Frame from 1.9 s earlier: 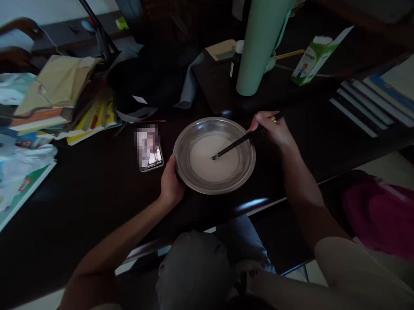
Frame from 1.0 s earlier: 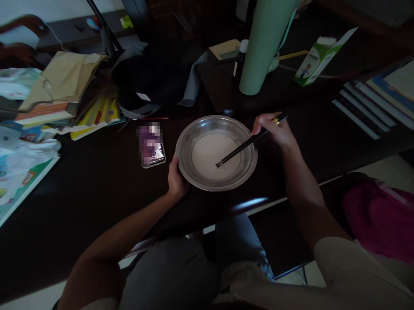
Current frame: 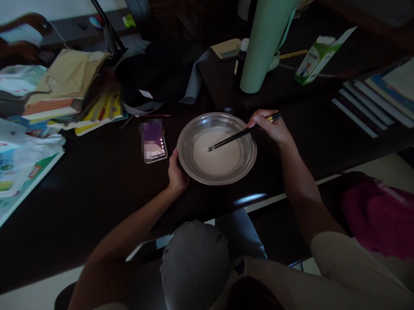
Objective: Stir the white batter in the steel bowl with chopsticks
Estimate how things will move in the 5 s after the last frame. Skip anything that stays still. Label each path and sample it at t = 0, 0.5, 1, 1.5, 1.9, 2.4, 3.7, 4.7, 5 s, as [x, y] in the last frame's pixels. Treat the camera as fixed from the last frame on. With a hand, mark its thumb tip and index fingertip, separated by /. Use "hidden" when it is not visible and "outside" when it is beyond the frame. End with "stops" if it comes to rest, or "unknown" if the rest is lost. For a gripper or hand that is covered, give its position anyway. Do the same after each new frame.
right hand: [253, 117]/[249, 127] [259, 110]/[255, 126] [254, 115]/[251, 130] [249, 119]/[247, 131] [250, 118]/[247, 130] [257, 111]/[252, 127] [255, 115]/[252, 130] [254, 116]/[251, 128] [250, 122]/[248, 133]

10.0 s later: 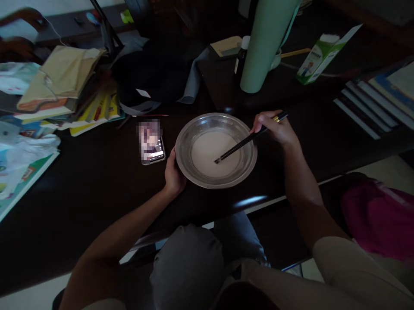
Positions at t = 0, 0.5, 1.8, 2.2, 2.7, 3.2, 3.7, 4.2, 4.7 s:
pair of black chopsticks with gold bands: [251, 138] [244, 137] [252, 134] [252, 135] [246, 139] [246, 132] [251, 132] [249, 138] [242, 137]

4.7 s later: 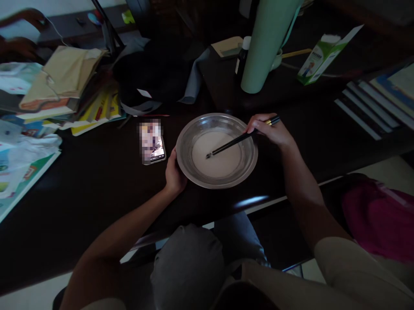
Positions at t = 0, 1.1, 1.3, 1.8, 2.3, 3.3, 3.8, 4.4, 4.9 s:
pair of black chopsticks with gold bands: [243, 137] [248, 140] [249, 133] [253, 137] [246, 138] [254, 137] [246, 140] [254, 133] [250, 138]
right hand: [252, 121]/[249, 132] [255, 120]/[252, 134] [258, 114]/[254, 128] [259, 116]/[256, 131] [255, 122]/[252, 133] [259, 115]/[255, 131] [253, 121]/[250, 134] [261, 113]/[257, 129] [257, 119]/[254, 133]

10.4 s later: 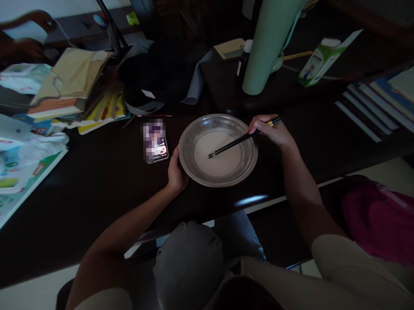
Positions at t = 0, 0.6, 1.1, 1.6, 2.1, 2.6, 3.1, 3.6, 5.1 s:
pair of black chopsticks with gold bands: [245, 138] [253, 138] [248, 140] [243, 139] [249, 134] [253, 136] [245, 141] stops

